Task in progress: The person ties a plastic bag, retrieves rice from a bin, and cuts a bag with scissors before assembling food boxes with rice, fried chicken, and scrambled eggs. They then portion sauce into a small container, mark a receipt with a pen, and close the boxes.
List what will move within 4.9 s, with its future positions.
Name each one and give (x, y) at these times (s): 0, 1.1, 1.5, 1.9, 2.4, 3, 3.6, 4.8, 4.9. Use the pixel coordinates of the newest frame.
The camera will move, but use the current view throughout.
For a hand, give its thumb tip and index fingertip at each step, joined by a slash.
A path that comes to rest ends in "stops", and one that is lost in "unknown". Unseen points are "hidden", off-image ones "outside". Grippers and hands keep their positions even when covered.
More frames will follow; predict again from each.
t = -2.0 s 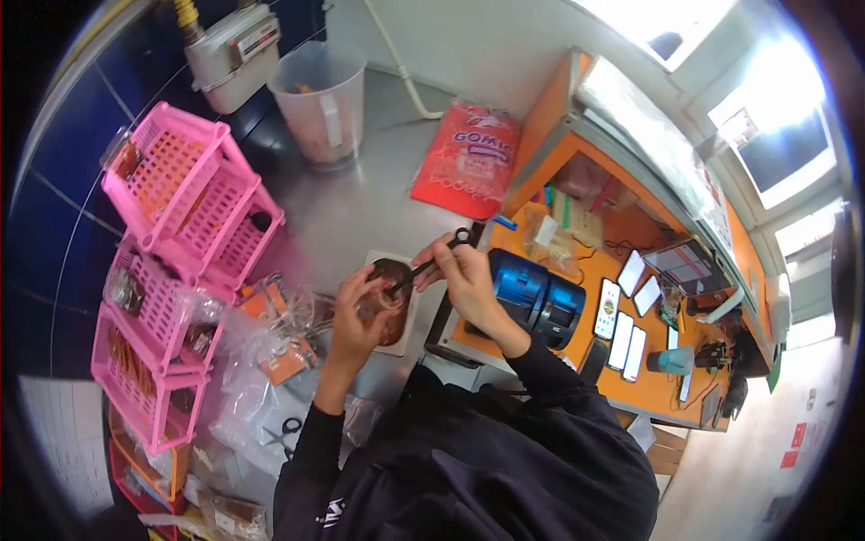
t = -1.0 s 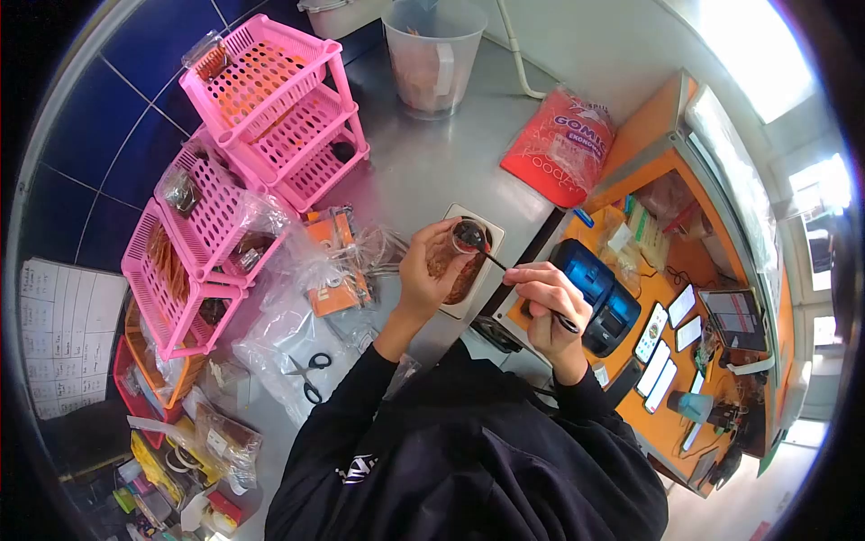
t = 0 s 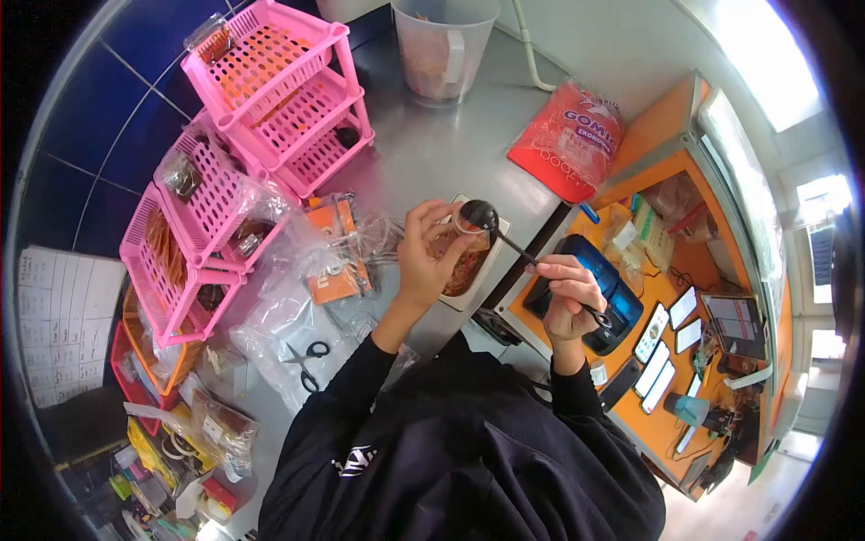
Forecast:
long black spoon: (530, 258) (544, 268) (548, 266) (542, 233) (447, 270) (441, 288) stops
small clear sauce container: (456, 229) (461, 230) (466, 234) (444, 228) (370, 222) (454, 298) (473, 333) (374, 415) (352, 419)
left hand: (471, 236)/(442, 202) (477, 244)/(447, 204) (484, 245)/(454, 208) (470, 244)/(445, 211) (406, 257)/(384, 231) (488, 338)/(472, 306) (494, 366)/(498, 344) (397, 438)/(393, 430) (383, 430)/(373, 426)
right hand: (567, 311)/(555, 283) (588, 330)/(571, 294) (596, 329)/(576, 296) (609, 275)/(591, 262) (458, 305)/(457, 290) (540, 343)/(535, 315) (541, 403)/(555, 377) (422, 471)/(439, 474) (424, 467)/(435, 472)

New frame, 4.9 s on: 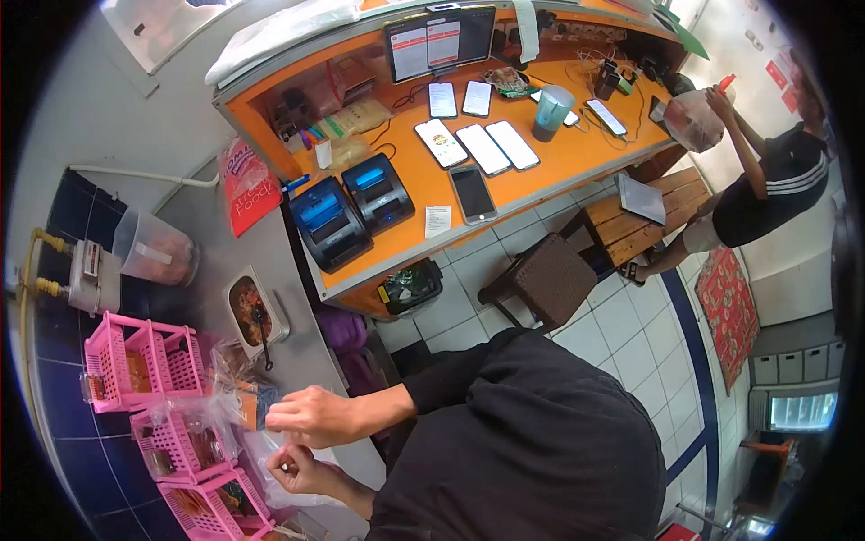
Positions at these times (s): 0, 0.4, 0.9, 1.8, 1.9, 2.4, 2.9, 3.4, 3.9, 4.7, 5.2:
small clear sauce container: (288, 457) hidden hidden outside outside outside outside stops
left hand: (286, 441)/(281, 446) (381, 464)/(352, 458) (453, 526)/(455, 519) outside outside outside outside (267, 518)/(258, 515) (223, 409)/(209, 399) (222, 396)/(205, 390) (225, 389)/(210, 386)
right hand: (291, 433)/(278, 427) (358, 474)/(339, 464) outside outside outside outside outside (218, 392)/(198, 382) (222, 388)/(201, 377) (224, 377)/(210, 374) (227, 378)/(211, 374)

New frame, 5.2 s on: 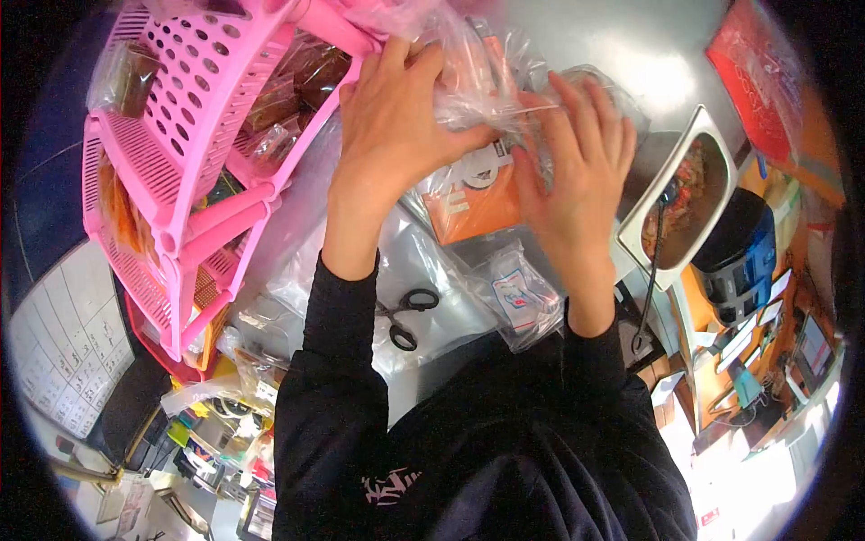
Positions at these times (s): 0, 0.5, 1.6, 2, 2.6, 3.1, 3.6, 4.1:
clear plastic bag with orange boxes: (473, 142) (453, 133) hidden hidden hidden hidden hidden hidden
left hand: (479, 129)/(447, 69) (492, 186)/(437, 120) unknown
right hand: (533, 151)/(530, 106) (515, 225)/(589, 162) (757, 480)/(759, 487) (601, 407)/(587, 403) (605, 410)/(600, 400) (613, 444)/(610, 440) (430, 480)/(427, 486) (296, 418)/(283, 418)

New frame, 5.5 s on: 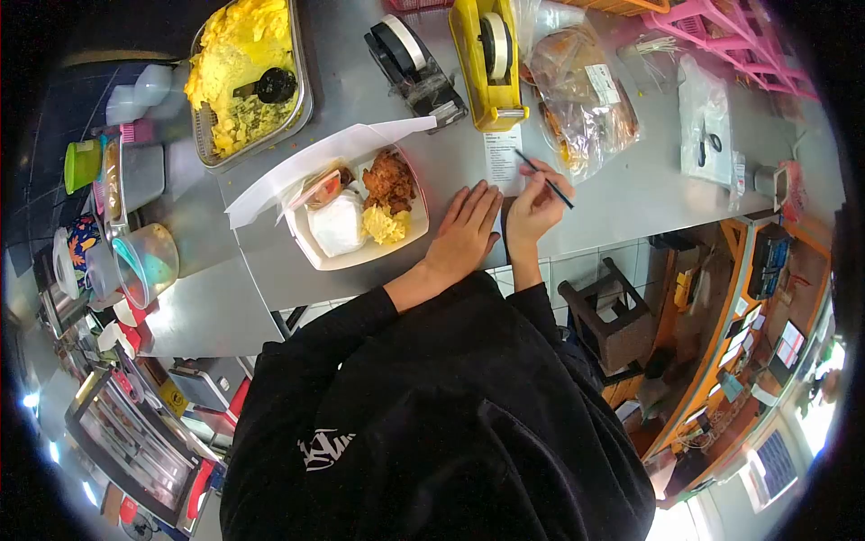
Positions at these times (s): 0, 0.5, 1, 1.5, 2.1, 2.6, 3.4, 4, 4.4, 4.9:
small clear sauce container: (323, 191) (323, 191) (323, 191) (323, 191) (323, 191) (305, 210) (313, 210) hidden hidden hidden
white cardboard meal box: (355, 206) (355, 206) (355, 206) (355, 206) (355, 206) (355, 209) (347, 224) (350, 240) (351, 227) (361, 235)
thin dark pen: (543, 179) (524, 181) (534, 190) (522, 196) (537, 207) (531, 178) stops
left hand: (495, 237)/(499, 197) (494, 235)/(498, 197) (497, 237)/(500, 199) (498, 237)/(500, 197) (499, 238)/(504, 200) (316, 227)/(315, 208) (250, 222)/(254, 190) (296, 248)/(294, 211) (303, 207)/(293, 181) (337, 285)/(342, 213)
right hand: (529, 174)/(536, 172) (524, 179)/(529, 178) (528, 187)/(536, 185) (517, 193)/(524, 190) (534, 203)/(539, 203) (544, 213)/(551, 184) (402, 189)/(393, 165) (406, 250)/(405, 217) (383, 242)/(383, 193) (396, 272)/(346, 211)

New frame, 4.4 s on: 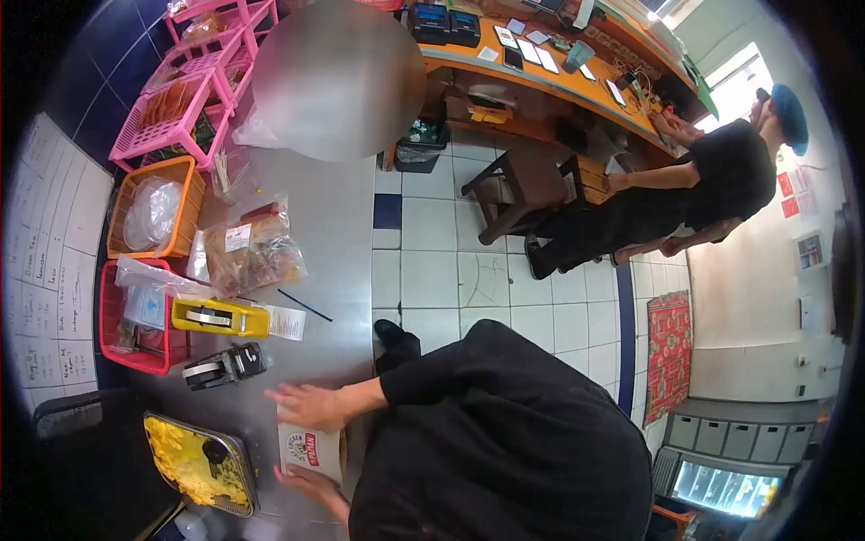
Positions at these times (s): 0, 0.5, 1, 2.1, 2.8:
white cardboard meal box: (312, 444) (316, 440) (314, 444) (298, 427) (294, 425)
strip of clear tape: hidden hidden hidden (248, 313) (289, 398)
left hand: (287, 468)/(274, 466) (347, 468)/(286, 447) (344, 470)/(300, 448) (323, 434)/(282, 429) (316, 431)/(282, 427)
right hand: (316, 429)/(279, 418) (348, 425)/(293, 443) (338, 432)/(304, 448) (256, 313)/(259, 311) (299, 399)/(284, 397)

